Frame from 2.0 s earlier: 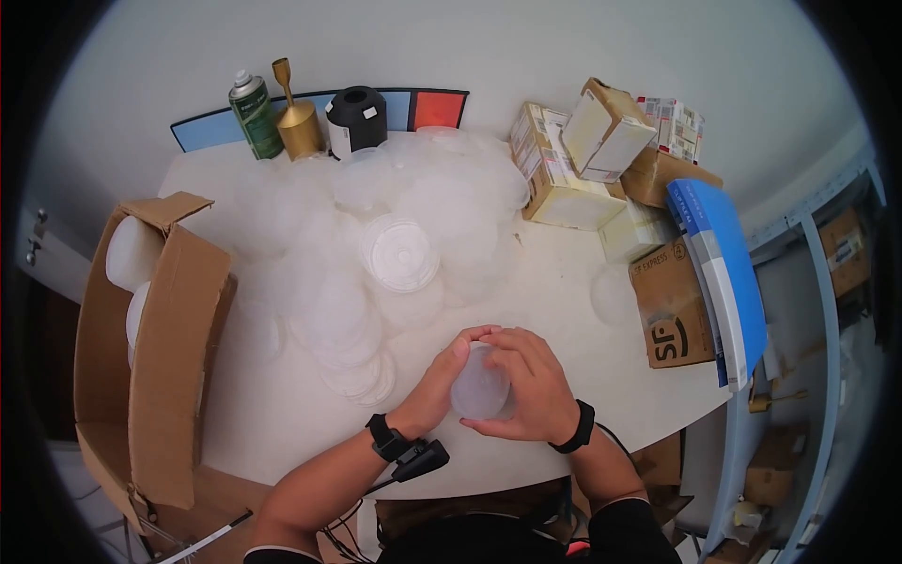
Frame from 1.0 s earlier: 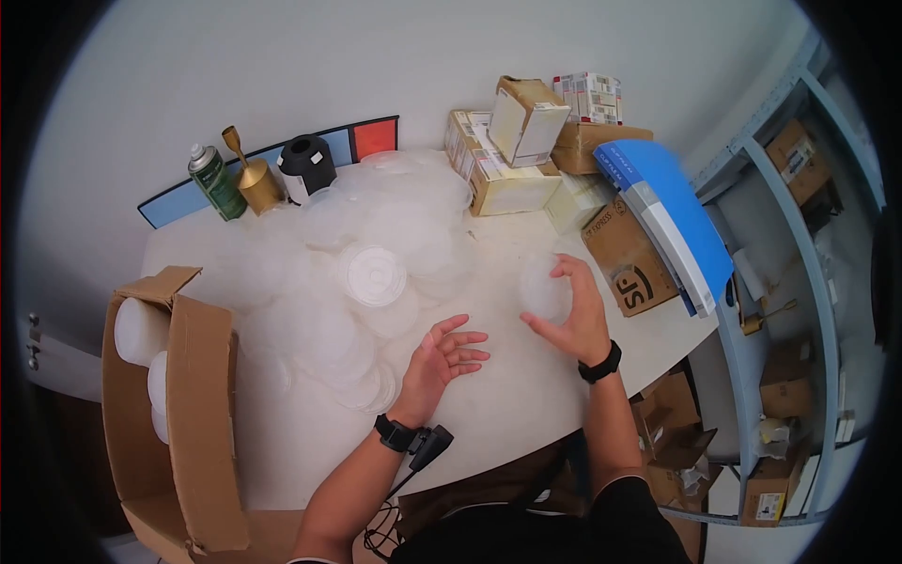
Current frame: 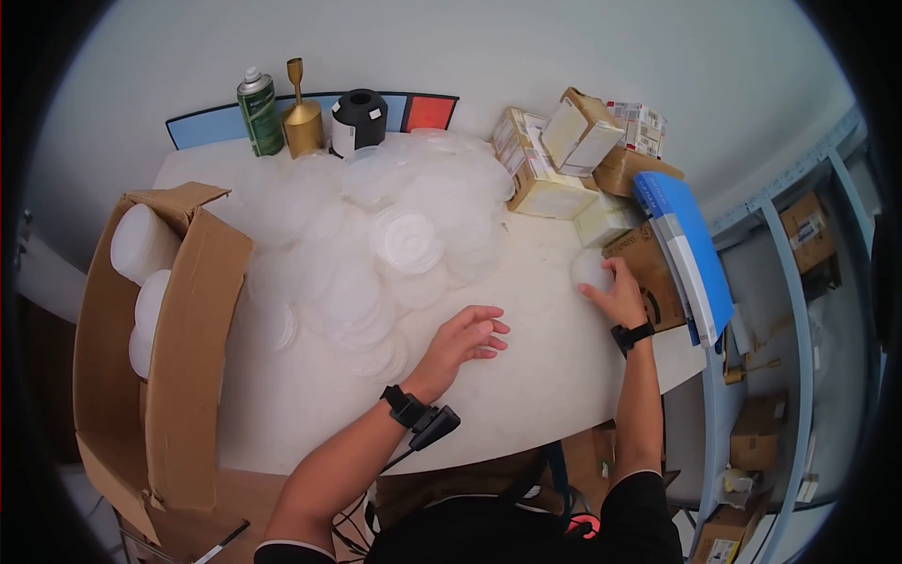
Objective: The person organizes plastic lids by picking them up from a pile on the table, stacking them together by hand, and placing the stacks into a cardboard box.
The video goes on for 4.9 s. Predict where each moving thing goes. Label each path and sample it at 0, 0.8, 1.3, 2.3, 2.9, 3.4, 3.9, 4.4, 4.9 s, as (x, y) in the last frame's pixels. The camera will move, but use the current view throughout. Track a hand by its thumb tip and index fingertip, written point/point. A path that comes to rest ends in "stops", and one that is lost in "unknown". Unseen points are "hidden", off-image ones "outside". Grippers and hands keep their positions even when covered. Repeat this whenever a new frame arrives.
small stack of translucent plastic lids: hidden hidden hidden hidden hidden (459, 384) (339, 368) (316, 375) (324, 388)
left hand: (486, 323)/(501, 314) (327, 305)/(285, 270) (331, 306)/(282, 270) (354, 370)/(315, 309) (352, 367)/(299, 303) (479, 425)/(416, 329) (313, 359)/(326, 321) (286, 366)/(317, 333) (304, 386)/(328, 346)
right hand: (583, 289)/(607, 267) (450, 345)/(459, 289) (432, 368)/(435, 315) (471, 384)/(477, 335) (461, 398)/(465, 347) (461, 393)/(474, 378) (424, 407)/(423, 365) (397, 337)/(391, 322) (507, 358)/(506, 357)

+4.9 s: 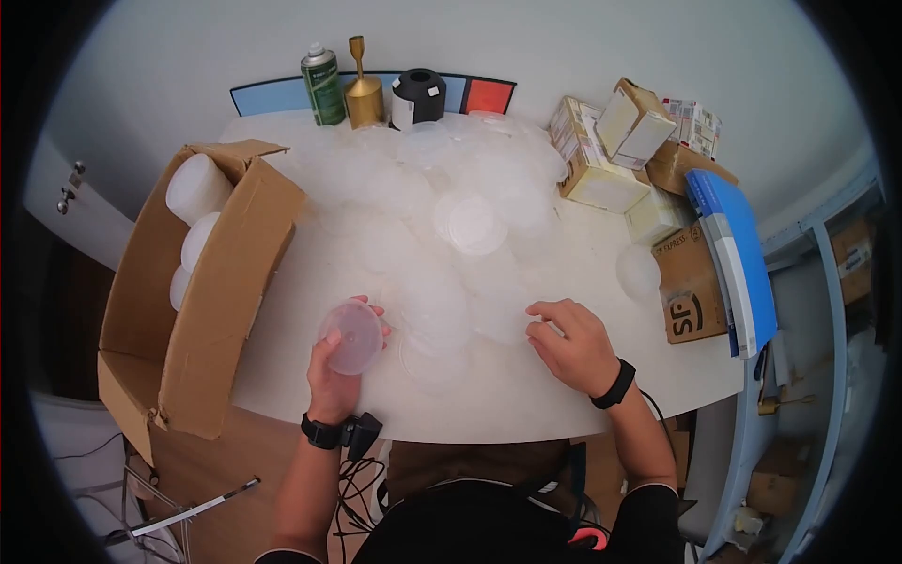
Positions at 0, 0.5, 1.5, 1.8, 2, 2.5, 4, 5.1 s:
small stack of translucent plastic lids: (351, 337) (356, 337) (431, 372) (440, 363) (442, 362) (465, 363) (485, 380) (642, 266)
translucent round plastic lid: (505, 316) (524, 320) (543, 327) (473, 362) (463, 365) (474, 364) hidden hidden
left hand: (331, 329)/(364, 299) (332, 329)/(368, 301) (364, 366)/(445, 329) (408, 377)/(429, 315) (420, 381)/(434, 314) (450, 390)/(448, 318) (462, 382)/(474, 319) (389, 374)/(375, 336)
right hand: (539, 336)/(538, 333) (543, 353)/(538, 300) (532, 359)/(556, 307) (462, 399)/(498, 343) (454, 404)/(488, 352) (461, 406)/(494, 357) (479, 426)/(493, 362) (637, 277)/(662, 262)

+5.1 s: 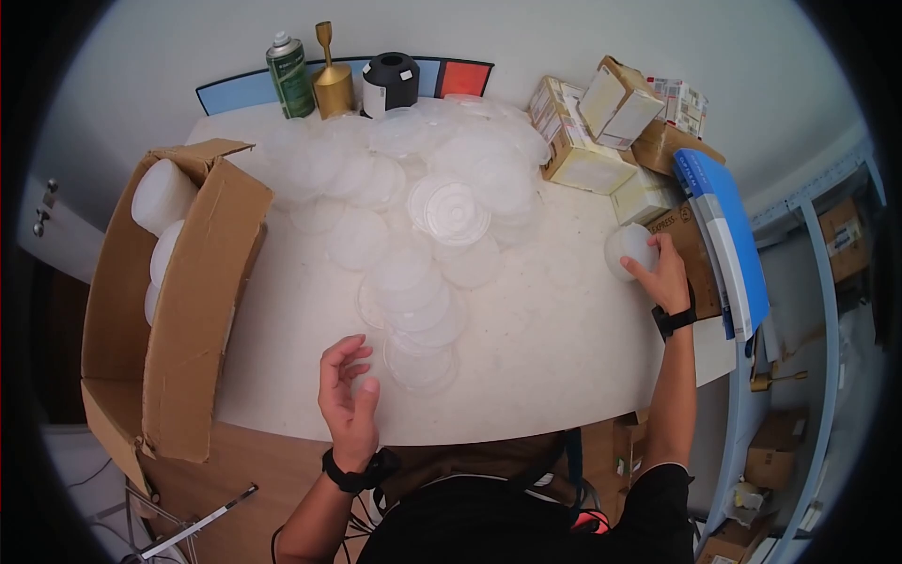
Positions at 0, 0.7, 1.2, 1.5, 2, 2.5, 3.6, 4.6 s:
small stack of translucent plastic lids: hidden hidden hidden hidden (393, 258) (338, 253) (327, 251) (339, 261)
left hand: (374, 380)/(356, 340) (381, 377)/(364, 339) (393, 333)/(376, 278) (403, 283)/(374, 239) (416, 278)/(377, 229) (294, 234)/(365, 212) (289, 248)/(348, 205) (303, 273)/(356, 211)
right hand: (627, 261)/(652, 244) (613, 266)/(638, 241) (481, 329)/(482, 295) (482, 320)/(477, 298) (499, 317)/(487, 303) (476, 308)/(465, 276) (453, 329)/(448, 319) (557, 330)/(552, 268)

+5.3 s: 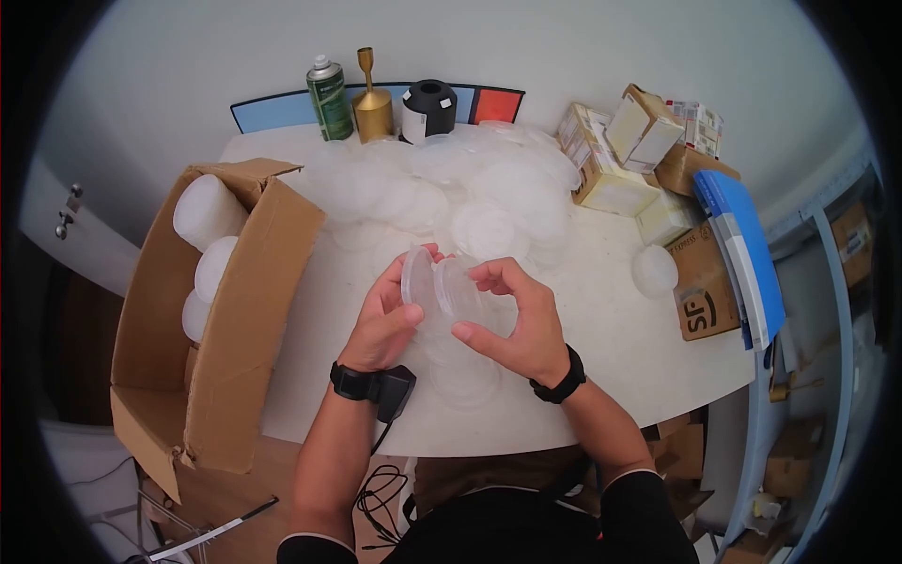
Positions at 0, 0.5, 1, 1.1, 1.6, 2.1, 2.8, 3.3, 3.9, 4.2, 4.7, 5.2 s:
small stack of translucent plastic lids: (417, 283) (427, 281) (432, 281) (434, 283) (446, 291) (546, 271) (671, 256) (662, 260) hidden hidden hidden hidden
left hand: (420, 309)/(431, 245) (429, 319)/(437, 238) (436, 322)/(436, 241) (442, 325)/(439, 241) (458, 344)/(448, 246) (387, 307)/(433, 239) (359, 287)/(406, 238) (362, 285)/(408, 239) (359, 279)/(401, 238) (351, 277)/(393, 236) stops
right hand: (456, 331)/(479, 277) (434, 314)/(457, 272) (436, 316)/(454, 276) (440, 319)/(452, 277) (439, 327)/(453, 287) (532, 303)/(555, 261) (662, 268)/(685, 259) (653, 267)/(679, 260) (653, 264)/(669, 257) (572, 319)/(566, 313) (494, 307)/(493, 303) (484, 307)/(460, 289)

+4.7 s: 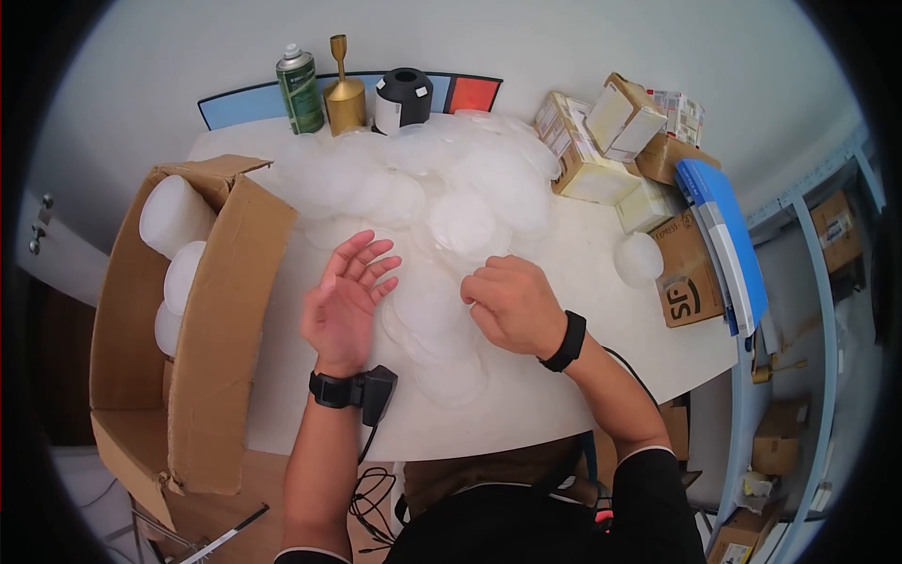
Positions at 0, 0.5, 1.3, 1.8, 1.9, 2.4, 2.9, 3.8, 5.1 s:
small stack of translucent plastic lids: hidden hidden (468, 266) (349, 287) (352, 289) (363, 295) (384, 314) (402, 324) (650, 252)
translucent round plastic lid: hidden hidden hidden hidden hidden (452, 334) (419, 322) (407, 324) hidden
left hand: (327, 277)/(368, 233) (326, 276)/(368, 233) (366, 283)/(371, 226) (328, 264)/(346, 225) (334, 268)/(349, 227) (321, 263)/(382, 237) (334, 273)/(429, 261) (349, 273)/(438, 261) (347, 273)/(420, 251)
right hand: (479, 304)/(479, 300) (469, 304)/(443, 287) (455, 270)/(460, 248) (371, 334)/(363, 276) (398, 337)/(402, 269) (448, 364)/(466, 295) (419, 374)/(434, 274) (405, 366)/(414, 277) (649, 275)/(660, 228)

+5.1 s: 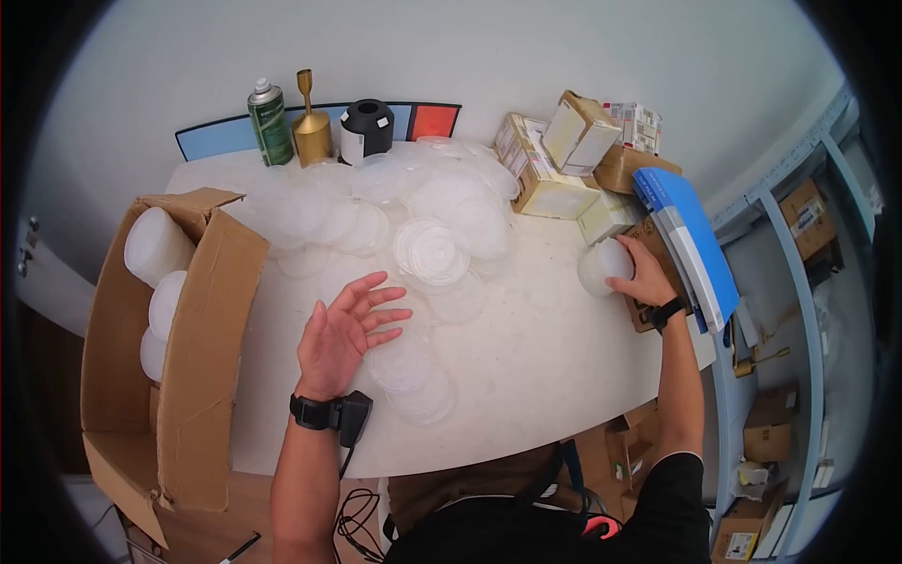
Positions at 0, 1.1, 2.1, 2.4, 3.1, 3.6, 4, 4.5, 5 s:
tall stack of translucent plastic lids: (603, 269) (584, 289) (483, 341) (497, 314) (97, 254) (157, 402) (165, 422) (179, 437) (175, 435)
left hand: (315, 297)/(383, 275) (321, 298)/(383, 276) (459, 318)/(446, 273) (492, 277)/(470, 256) (83, 212)/(104, 218) (155, 387)/(164, 385) (163, 412)/(173, 403) (175, 428)/(186, 423) (174, 417)/(178, 432)
right hand: (612, 283)/(620, 237) (584, 286)/(591, 272) (480, 327)/(473, 281) (491, 299)/(479, 262) (576, 279)/(558, 282) (574, 279)/(557, 282) (570, 285)/(556, 285) (564, 289)/(555, 284) (562, 291)/(554, 284)

